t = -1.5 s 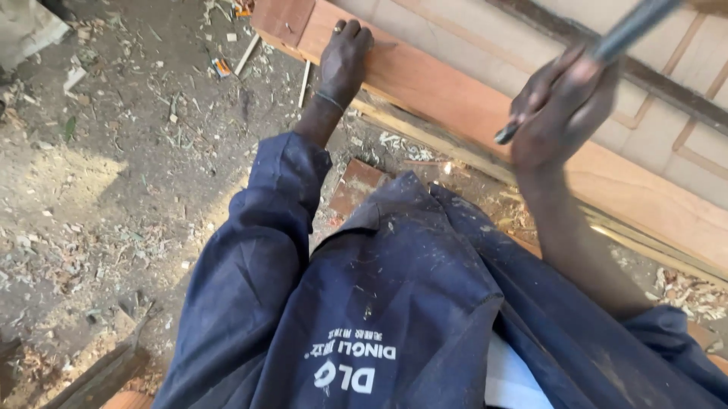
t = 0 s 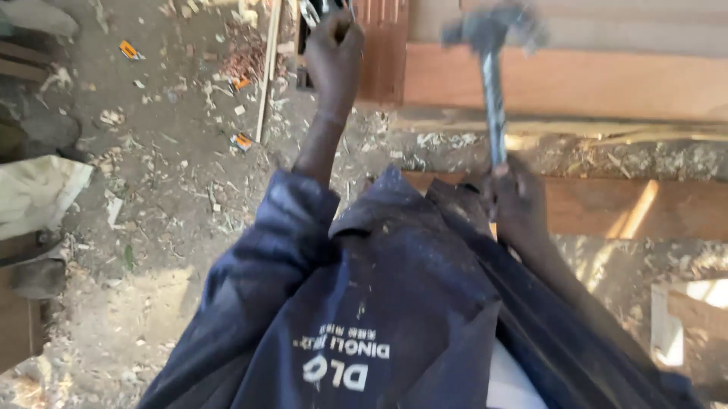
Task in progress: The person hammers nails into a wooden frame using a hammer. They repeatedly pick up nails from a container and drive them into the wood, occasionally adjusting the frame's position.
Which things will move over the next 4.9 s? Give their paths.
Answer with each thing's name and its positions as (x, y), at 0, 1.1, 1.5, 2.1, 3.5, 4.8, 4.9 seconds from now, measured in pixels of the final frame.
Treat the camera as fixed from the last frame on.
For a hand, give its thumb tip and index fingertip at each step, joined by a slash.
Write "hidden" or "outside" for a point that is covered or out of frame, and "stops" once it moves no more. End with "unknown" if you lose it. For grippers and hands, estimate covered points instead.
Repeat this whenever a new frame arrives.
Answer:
metal claw hammer: (494, 97) (505, 60) (438, 114) (628, 59) (599, 24) (439, 92) (436, 93)
small bunch of nails: hidden (287, 85) hidden hidden hidden (412, 159) (408, 156)
left hand: (351, 38)/(351, 46) (306, 92)/(312, 87) (300, 85)/(300, 98) (338, 27)/(344, 38) (333, 35)/(340, 42) (403, 147)/(415, 142) (396, 143)/(408, 137)
right hand: (502, 165)/(489, 176) (499, 129)/(500, 131) (451, 173)/(454, 182) (544, 106)/(530, 86) (528, 67)/(507, 68) (421, 165)/(429, 161) (421, 167)/(428, 163)

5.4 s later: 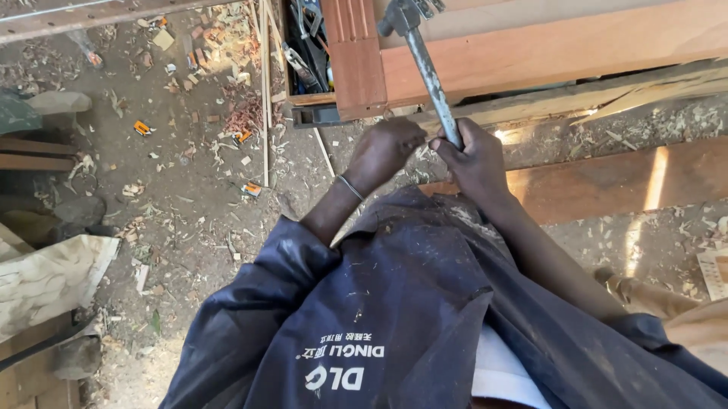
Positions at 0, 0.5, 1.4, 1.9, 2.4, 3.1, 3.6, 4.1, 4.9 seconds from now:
metal claw hammer: (429, 75) (444, 96) (443, 85) (421, 94) (521, 68) (415, 90) (423, 80) (427, 108) (438, 89)
small bunch of nails: (390, 101) (369, 66) (373, 75) hidden hidden hidden hidden hidden (387, 121)
left hand: (420, 138)/(420, 138) (380, 68)/(380, 68) (385, 74)/(383, 76) (368, 70)/(367, 69) (304, 83)/(310, 70) (311, 138)/(312, 140) (317, 153)/(324, 156) (325, 160)/(328, 160) (389, 123)/(394, 120)
right hand: (437, 142)/(442, 138) (462, 152)/(456, 164) (455, 146)/(455, 159) (443, 147)/(445, 153) (503, 120)/(491, 136) (450, 144)/(456, 157) (452, 141)/(455, 153) (442, 150)/(454, 161) (426, 157)/(441, 158)

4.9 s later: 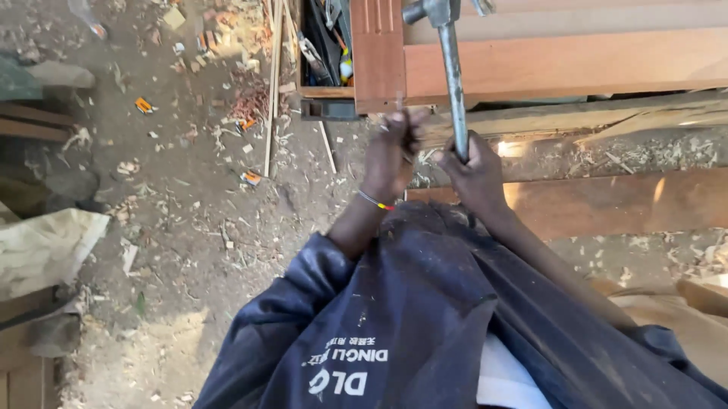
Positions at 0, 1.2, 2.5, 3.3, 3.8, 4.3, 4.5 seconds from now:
metal claw hammer: (454, 80) (441, 78) (646, 120) (445, 95) (443, 87) (447, 111) (464, 94)
small bunch of nails: (399, 108) (391, 105) (387, 70) stops
left hand: (401, 110)/(407, 107) (397, 115)/(398, 127) (359, 60)/(368, 70) (354, 61)/(375, 53) (358, 63)/(382, 40) (356, 65)/(380, 31) (360, 61)/(381, 33)
right hand: (436, 148)/(451, 150) (442, 148)/(443, 152) (582, 141)/(594, 143) (457, 149)/(459, 169) (461, 141)/(460, 154) (454, 160)/(460, 172) (470, 154)/(471, 172)

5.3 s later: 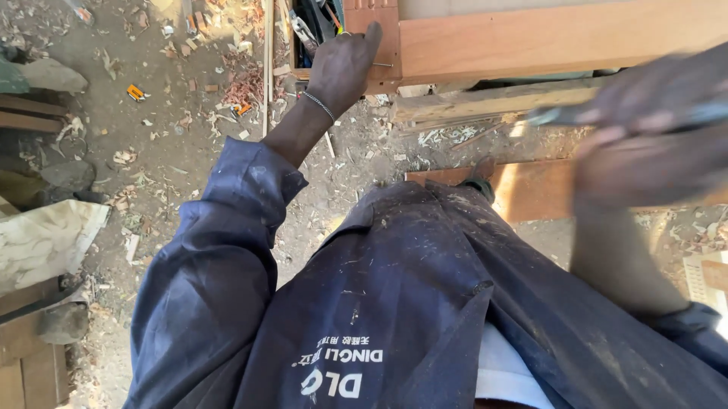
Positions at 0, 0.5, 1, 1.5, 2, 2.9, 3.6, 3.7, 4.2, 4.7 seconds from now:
metal claw hammer: (700, 114) (490, 57) (486, 47) outside (470, 40) (462, 54) (460, 62) stops
small bunch of nails: (381, 65) (378, 64) outside outside outside (376, 0) (316, 130) (314, 148) (341, 144) (369, 135)
left hand: (351, 62)/(372, 38) (353, 52)/(370, 26) (339, 1)/outside (340, 8)/outside unknown
right hand: (670, 113)/(654, 113) (489, 125)/(482, 136) (490, 128)/(482, 145) outside (471, 97)/(465, 122) (466, 105)/(457, 132) (364, 228)/(361, 225) (366, 227)/(362, 223) (362, 205)/(362, 208) (382, 155)/(384, 157)

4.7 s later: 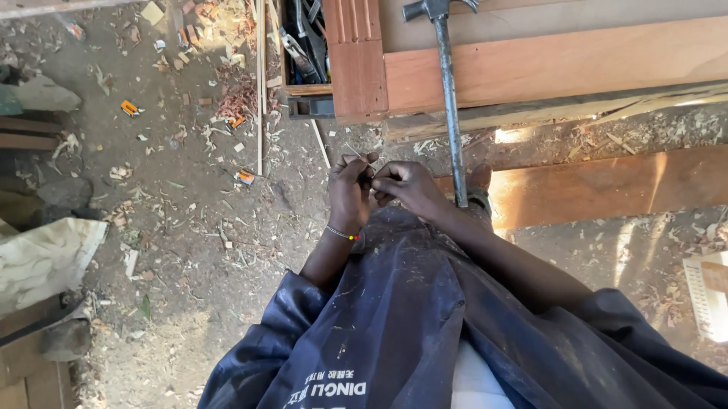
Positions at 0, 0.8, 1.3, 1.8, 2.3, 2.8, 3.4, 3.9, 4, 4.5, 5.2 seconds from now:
metal claw hammer: (449, 93) (449, 93) (463, 73) (551, 70) outside outside outside outside outside outside outside
small bunch of nails: (361, 159) hidden hidden hidden hidden hidden hidden outside outside outside outside
left hand: (366, 159)/(361, 164) (377, 162)/(367, 134) (423, 165)/(419, 149) (488, 108)/(481, 110) outside outside outside outside outside outside outside
right hand: (374, 180)/(376, 180) (412, 173)/(412, 170) (442, 146)/(460, 135) (544, 140)/(536, 158) outside outside outside outside outside outside outside

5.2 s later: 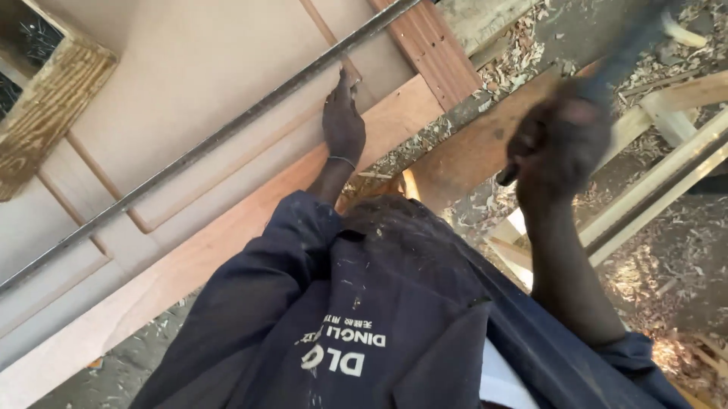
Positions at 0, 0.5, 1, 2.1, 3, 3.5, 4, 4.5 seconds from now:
metal claw hammer: (620, 57) (555, 44) (489, 52) (448, 123) (398, 129) (333, 143) (337, 148) (354, 156)
small bunch of nails: (354, 83) hidden hidden (386, 94) (302, 130) outside hidden hidden
left hand: (350, 102)/(342, 72) (361, 91)/(358, 87) (361, 99)/(361, 93) (378, 105)/(377, 104) (295, 141)/(307, 129) outside (24, 88)/(28, 88) unknown
right hand: (541, 122)/(520, 141) (527, 106)/(517, 114) (490, 121)/(479, 141) (461, 168)/(469, 180) (396, 171)/(389, 189) (331, 187)/(339, 203) (326, 186)/(336, 198) (376, 155)/(381, 172)

